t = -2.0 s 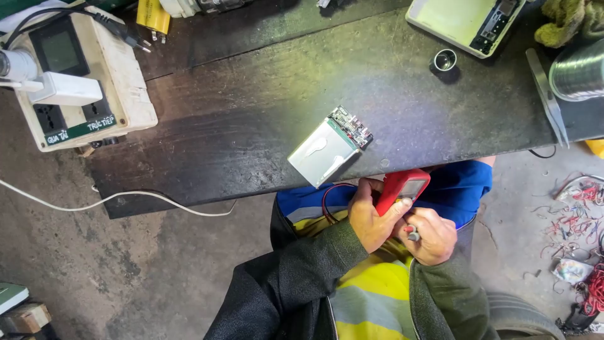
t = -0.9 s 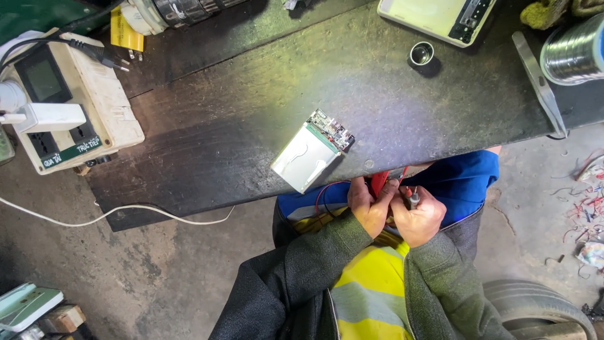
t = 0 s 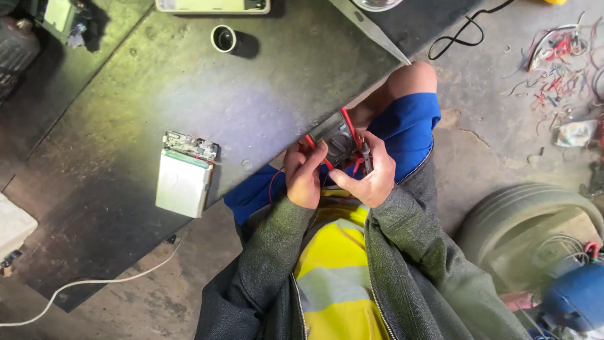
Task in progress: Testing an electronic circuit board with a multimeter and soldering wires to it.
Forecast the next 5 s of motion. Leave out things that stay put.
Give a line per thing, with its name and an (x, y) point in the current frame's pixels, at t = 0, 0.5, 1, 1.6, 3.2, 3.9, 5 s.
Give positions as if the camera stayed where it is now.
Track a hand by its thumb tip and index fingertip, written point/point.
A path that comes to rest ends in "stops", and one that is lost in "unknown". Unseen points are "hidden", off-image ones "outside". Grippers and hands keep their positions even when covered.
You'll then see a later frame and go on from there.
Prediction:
red digital multimeter: (333, 144) (344, 130) (369, 105) hidden hidden hidden hidden
left hand: (322, 143)/(317, 142) (347, 152)/(330, 144) (372, 120)/(356, 113) (376, 146)/(371, 124) (164, 204)/(122, 188) (170, 197)/(126, 186) (167, 195)/(126, 185)
right hand: (331, 173)/(359, 133) (356, 144)/(358, 143) (375, 119)/(384, 115) (451, 65)/(456, 41) (384, 130)/(401, 118) (200, 147)/(201, 142) (185, 141)/(186, 139)

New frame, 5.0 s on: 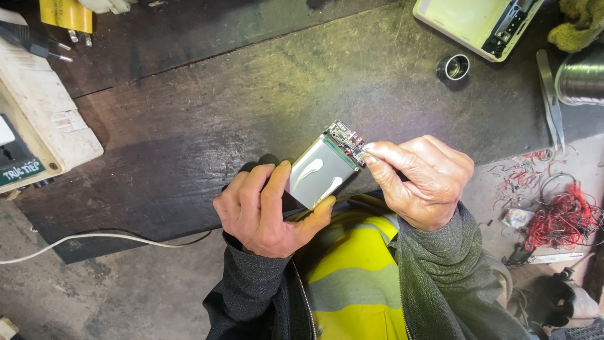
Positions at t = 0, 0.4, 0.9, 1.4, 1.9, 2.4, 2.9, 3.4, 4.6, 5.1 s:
silver battery pack with circuit board: (326, 167) (326, 166) (324, 167) (325, 166) (322, 167) (316, 167) (310, 168) (298, 160) (319, 167) (318, 186)
small blue cylindrical loupe: (454, 68) (454, 68) (454, 68) (454, 68) (454, 68) (454, 68) (454, 68) (454, 68) (444, 112) (369, 181)
left hand: (330, 194)/(285, 167) (329, 194)/(285, 168) (330, 194)/(284, 167) (329, 194)/(285, 168) (328, 194)/(285, 166) (330, 192)/(287, 164) (333, 189)/(290, 164) (346, 197)/(294, 169) (334, 192)/(288, 162) (334, 182)/(287, 158)
right hand: (370, 148)/(371, 146) (370, 151)/(370, 147) (370, 150)/(370, 147) (371, 147)/(370, 146) (378, 153)/(379, 148) (373, 159)/(387, 142) (380, 158)/(388, 145) (419, 159)/(409, 172) (427, 117)/(456, 99) (350, 184)/(386, 175)

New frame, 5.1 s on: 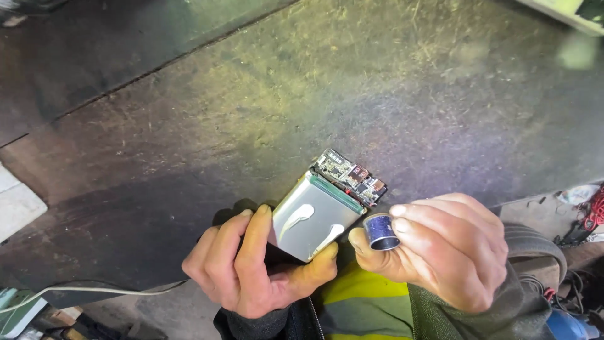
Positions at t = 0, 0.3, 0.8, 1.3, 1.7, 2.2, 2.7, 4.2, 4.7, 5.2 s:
small blue cylindrical loupe: (381, 231) (386, 229) (389, 232) (393, 235) (392, 234) (389, 233) (387, 233) (394, 250) (396, 255) (397, 258)
right hand: (354, 235)/(404, 228) (358, 234)/(412, 227) (360, 239)/(414, 229) (364, 240)/(417, 230) (364, 239)/(417, 230) (363, 239)/(414, 231) (361, 238)/(413, 228) (361, 261)/(416, 240) (368, 259)/(422, 241) (365, 261)/(421, 241)

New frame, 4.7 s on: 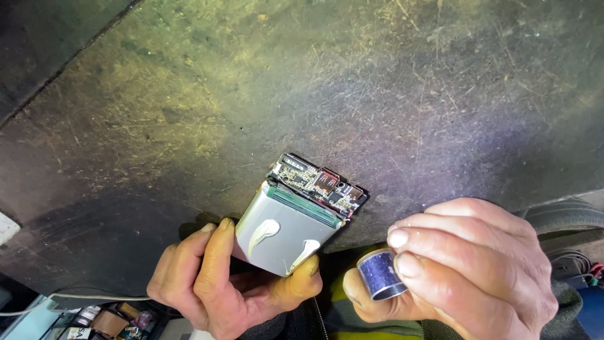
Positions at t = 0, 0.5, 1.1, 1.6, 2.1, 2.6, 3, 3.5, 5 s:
small blue cylindrical loupe: (382, 274) (384, 277) (380, 274) (384, 274) (389, 276) (389, 276) (383, 276) (393, 278) (552, 69)
left hand: (314, 265)/(224, 226) (313, 264)/(224, 226) (312, 263)/(224, 225) (312, 262)/(225, 225) (311, 264)/(225, 226) (313, 265)/(225, 226) (315, 264)/(226, 226) (312, 262)/(226, 224) (278, 295)/(213, 271)
right hand: (350, 276)/(412, 260) (348, 277)/(411, 259) (345, 279)/(406, 260) (350, 274)/(413, 259) (353, 275)/(417, 260) (355, 275)/(417, 260) (351, 272)/(413, 258) (356, 276)/(420, 259) (493, 159)/(603, 126)

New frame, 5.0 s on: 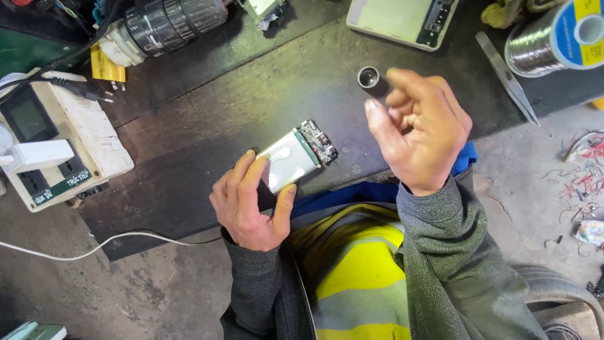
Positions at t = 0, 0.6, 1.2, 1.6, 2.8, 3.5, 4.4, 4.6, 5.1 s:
red digital multimeter: hidden hidden hidden hidden (229, 228) (226, 149) (215, 150) stops
silver battery pack with circuit board: (295, 158) (296, 140) (324, 162) (314, 157) stops
red-tipped test probe: hidden hidden hidden hidden (430, 249) (450, 244) (416, 225) (416, 221) (405, 222)
black-tipped test probe: hidden hidden hidden hidden (444, 252) (471, 242) (436, 224) (435, 222) (422, 225)
left hand: (289, 184)/(261, 160) (326, 170)/(291, 145) (338, 190)/(303, 171) (322, 190)/(282, 166) (226, 237)/(226, 212) (213, 152)/(199, 176) (229, 166)/(208, 156) (217, 165)/(215, 154) (215, 163)/(215, 154)
right hand: (373, 100)/(391, 81) (456, 158)/(455, 159) unknown

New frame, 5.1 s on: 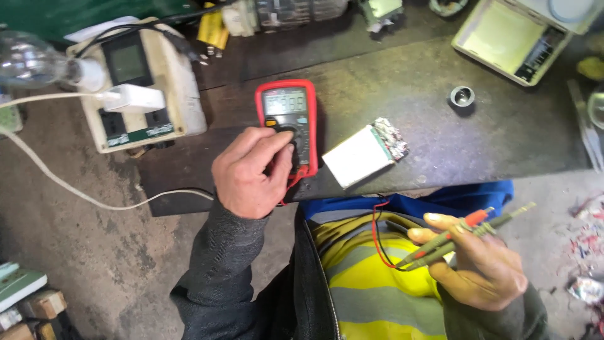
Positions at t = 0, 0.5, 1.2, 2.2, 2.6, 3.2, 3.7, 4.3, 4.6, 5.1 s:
red-tipped test probe: (445, 237) (429, 242) (332, 190) (352, 177) (355, 175) (358, 168) stops
black-tipped test probe: (462, 243) (446, 239) (496, 230) (473, 192) (468, 195) stops
left hand: (286, 142)/(289, 134) (317, 168)/(307, 150) (319, 219)/(330, 212) (369, 169)/(367, 154) (374, 166)/(374, 152) (374, 160)/(371, 147) (377, 157)/(375, 142) (370, 160)/(374, 144) stops
right hand: (429, 249)/(441, 221) (416, 257)/(437, 225) (534, 258)/(496, 233) (433, 177)/(447, 174) (425, 175)/(438, 177) (424, 174)/(436, 177) (424, 174)/(437, 177) (426, 181)/(441, 176) stops

